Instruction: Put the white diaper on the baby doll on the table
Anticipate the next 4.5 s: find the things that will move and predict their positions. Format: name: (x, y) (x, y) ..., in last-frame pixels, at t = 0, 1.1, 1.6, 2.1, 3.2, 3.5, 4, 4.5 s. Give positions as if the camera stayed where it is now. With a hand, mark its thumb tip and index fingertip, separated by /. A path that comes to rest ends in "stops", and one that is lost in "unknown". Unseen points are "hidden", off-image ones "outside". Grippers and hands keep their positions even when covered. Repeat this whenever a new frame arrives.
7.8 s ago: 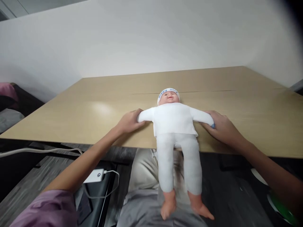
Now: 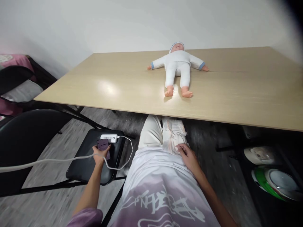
left hand: (110, 145)/(98, 146) (112, 141)/(104, 143) unknown

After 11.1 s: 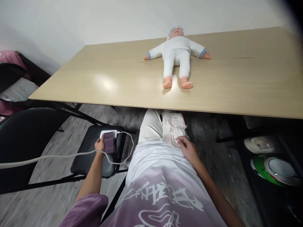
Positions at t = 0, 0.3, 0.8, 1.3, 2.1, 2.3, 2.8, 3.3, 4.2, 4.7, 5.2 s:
baby doll in white outfit: (177, 51) (177, 51) (177, 51) (177, 51) (177, 51) (177, 51) (177, 51) (177, 51) (177, 50) (176, 39) (176, 35)
white diaper: (174, 129) (174, 129) (174, 129) (174, 129) (179, 136) (190, 150) (178, 120) (175, 113) (173, 105) (178, 102) (174, 74)
purple smartphone: hidden (109, 143) (106, 146) (106, 148) (106, 150) (106, 150) (106, 150) (106, 150) hidden hidden hidden
right hand: (178, 140)/(177, 141) (178, 140)/(177, 141) (178, 140)/(177, 141) (185, 137)/(183, 136) (181, 130)/(183, 132) (195, 137)/(189, 131) (185, 116)/(186, 117) (172, 104)/(169, 92) (170, 104)/(167, 90) (168, 86)/(165, 76) (184, 42)/(174, 59)

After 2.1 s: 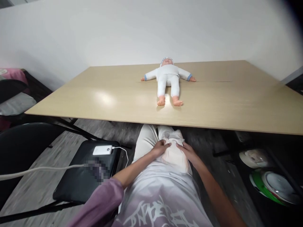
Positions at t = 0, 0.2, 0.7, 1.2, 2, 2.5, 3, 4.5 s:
baby doll in white outfit: (168, 76) (168, 76) (168, 76) (168, 76) (168, 75) (166, 68) (166, 65) (165, 73)
white diaper: (174, 151) (184, 166) (172, 135) (168, 128) (167, 121) (172, 118) (167, 93) (166, 91)
left hand: (177, 142)/(169, 146) (177, 152)/(170, 151) (168, 128)/(161, 131) (163, 134)/(164, 129) (172, 99)/(177, 99) (178, 69)/(183, 63) (177, 64)/(182, 60) (152, 93)/(160, 91)
right hand: (175, 145)/(178, 147) (187, 152)/(182, 146) (178, 132)/(179, 132) (165, 120)/(162, 110) (163, 120)/(161, 108) (161, 103)/(159, 95) (173, 71)/(166, 81) (184, 90)/(177, 92)

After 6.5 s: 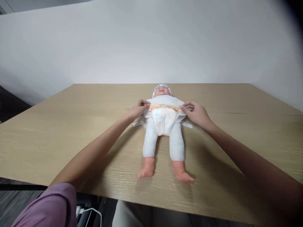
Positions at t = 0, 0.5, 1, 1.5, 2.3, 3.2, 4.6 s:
right hand: (180, 108)/(182, 109) (186, 123)/(196, 128) (171, 106)/(173, 110) (175, 122)/(170, 108) (157, 111)/(161, 112) (164, 111)/(166, 109) (168, 134)/(173, 129)

